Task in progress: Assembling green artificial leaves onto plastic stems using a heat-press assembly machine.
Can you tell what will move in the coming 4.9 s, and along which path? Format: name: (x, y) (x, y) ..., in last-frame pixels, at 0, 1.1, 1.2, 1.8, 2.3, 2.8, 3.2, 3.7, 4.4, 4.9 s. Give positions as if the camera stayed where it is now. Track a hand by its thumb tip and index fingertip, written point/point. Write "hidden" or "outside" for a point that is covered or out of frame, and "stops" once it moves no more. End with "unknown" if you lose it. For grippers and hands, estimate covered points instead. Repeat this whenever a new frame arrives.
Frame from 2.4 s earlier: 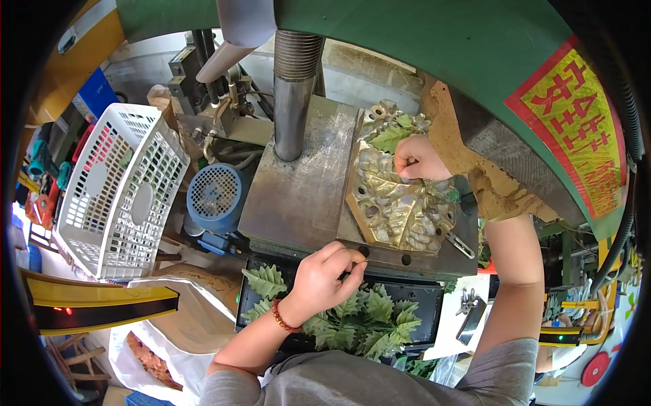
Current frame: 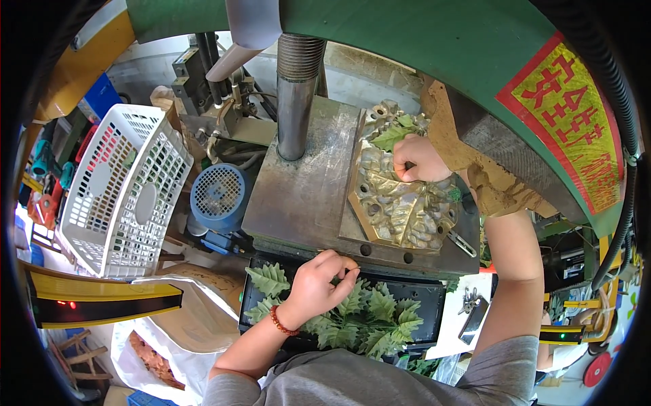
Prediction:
short thin wire: hidden hidden hidden hidden hidden hidden hidden hidden (393, 274) (405, 294)
right hand: (410, 180)/(409, 180) (415, 171)/(411, 172) (414, 173)/(411, 174) (413, 175)/(413, 178) (414, 174)/(414, 178) (415, 174)/(412, 178) (412, 177)/(407, 177) (406, 167)/(399, 158) (396, 278)/(415, 240) (414, 295)/(430, 259)

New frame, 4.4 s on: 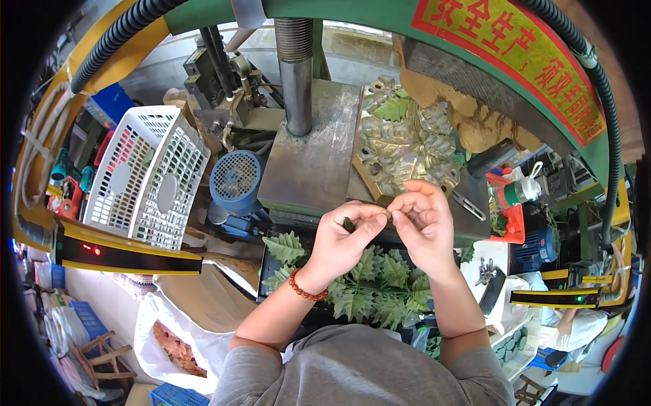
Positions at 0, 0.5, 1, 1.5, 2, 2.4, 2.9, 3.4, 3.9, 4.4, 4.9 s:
short thin wire: (390, 214) (402, 231) (401, 237) (408, 229) (412, 223) (408, 229) (417, 186) (424, 147) (417, 149) hidden hidden
left hand: (383, 221)/(384, 217) (388, 236)/(386, 226) (386, 242)/(383, 233) (396, 236)/(397, 231) (399, 240)/(402, 228) (391, 233)/(399, 230) (387, 164)/(386, 158) (413, 147)/(412, 144) (404, 151)/(403, 146) (398, 144)/(396, 144) (403, 147)/(398, 150)
right hand: (393, 218)/(406, 181) (410, 231)/(421, 198) (418, 237)/(436, 208) (419, 228)/(441, 197) (419, 226)/(444, 195) (409, 238)/(423, 205) (440, 197)/(459, 172) (425, 155)/(437, 136) (421, 153)/(430, 134) (436, 151)/(453, 139) (435, 152)/(450, 140)

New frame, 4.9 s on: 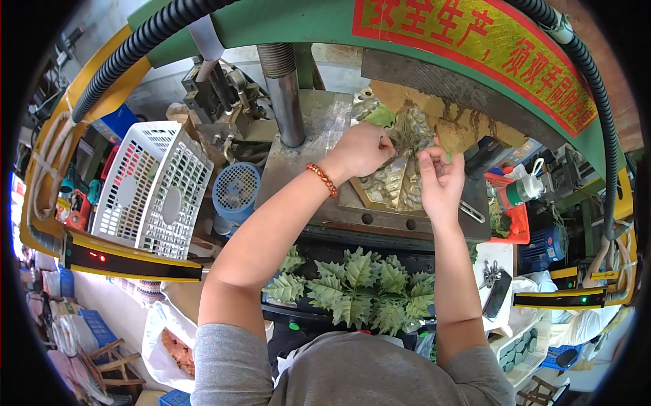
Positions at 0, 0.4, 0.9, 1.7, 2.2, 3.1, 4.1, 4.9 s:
left hand: (388, 154)/(384, 157) (391, 154)/(384, 157) (391, 151)/(382, 156) (391, 152)/(377, 155) (392, 152)/(377, 151) (385, 154)/(390, 143) (405, 157)/(407, 143) (397, 150)/(397, 145)
right hand: (420, 157)/(435, 144) (423, 159)/(437, 144) (421, 161)/(435, 144) (422, 161)/(435, 144) (426, 161)/(435, 146) (424, 162)/(423, 151) (415, 159)/(416, 161) (411, 159)/(408, 157)

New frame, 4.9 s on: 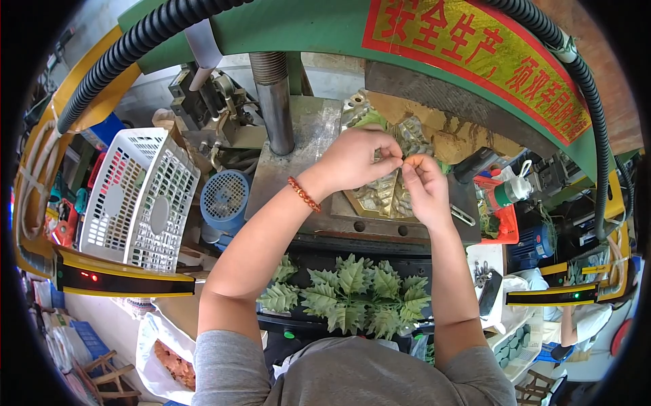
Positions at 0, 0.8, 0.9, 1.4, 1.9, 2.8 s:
left hand: (392, 160)/(391, 155) (390, 163)/(392, 158) (389, 164)/(390, 158) (398, 162)/(397, 159) (380, 141)/(378, 144) (378, 152)/(376, 154)
right hand: (405, 169)/(403, 166) (407, 167)/(404, 165) (403, 170)/(400, 169) (411, 168)/(407, 165) (415, 159)/(409, 157) (408, 167)/(404, 165)

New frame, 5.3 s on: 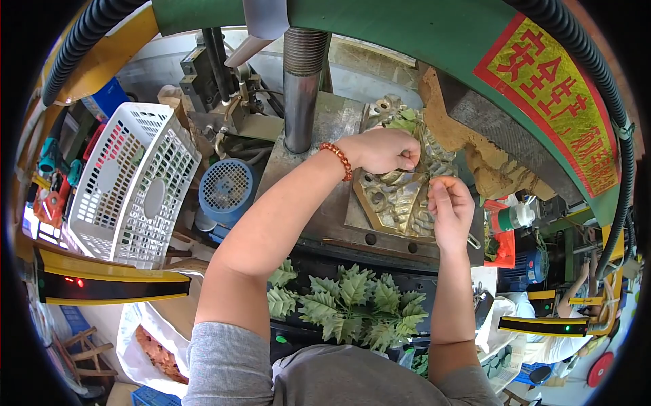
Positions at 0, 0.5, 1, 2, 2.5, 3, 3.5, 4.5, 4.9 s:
green artificial leaf: hidden hidden hidden hidden hidden (396, 350) (424, 378) hidden hidden
green artificial leaf: hidden hidden hidden hidden hidden hidden (324, 259) (366, 246) (372, 249)
left hand: (406, 166)/(405, 165) (404, 168)/(404, 165) (412, 168)/(408, 164) (417, 177)/(416, 173) (402, 171)/(398, 178) (383, 303)/(377, 307) (352, 263)/(348, 267) (362, 243)/(360, 243) (369, 249)/(359, 256)

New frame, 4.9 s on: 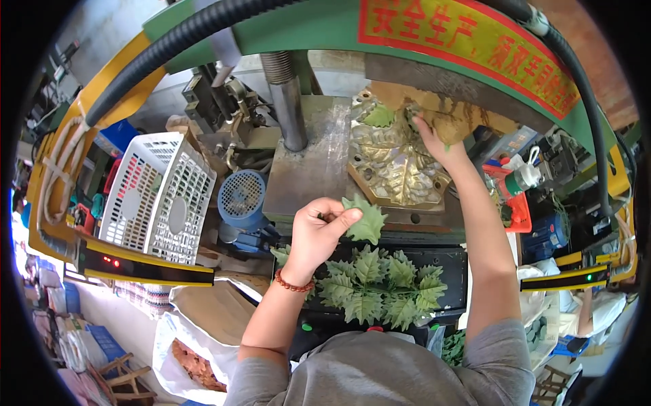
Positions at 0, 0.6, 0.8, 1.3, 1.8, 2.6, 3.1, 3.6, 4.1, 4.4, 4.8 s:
green artificial leaf: hidden (390, 267) (391, 266) (421, 157) hidden hidden (425, 153) (428, 150) (428, 150) (429, 150) (441, 156)
green artificial leaf: (365, 220) (368, 268) (370, 257) (368, 218) (348, 222) (399, 186) (408, 180) (408, 180) (408, 180) (412, 177) (434, 194)
green artificial leaf: hidden hidden hidden (362, 245) (340, 246) (336, 218) (383, 134) (391, 150) (392, 145) (392, 145) hidden
left hand: (353, 214)/(346, 221) (362, 235)/(360, 241) (368, 244)/(368, 250) (361, 219)/(358, 222) (329, 225)/(329, 232) (334, 203)/(331, 204) (369, 129)/(357, 130) (371, 145)/(363, 143) (403, 200)/(404, 183) (394, 213)/(399, 194) (451, 180)/(449, 164)
right hand: (410, 130)/(412, 128) (395, 243)/(398, 240) (407, 246)/(411, 245) (426, 156)/(430, 151) (372, 141)/(375, 139) (410, 173)/(406, 159) (438, 153)/(439, 148) (451, 161)/(444, 153) (447, 163)/(442, 154) (444, 166)/(439, 160) (450, 163)/(446, 155)

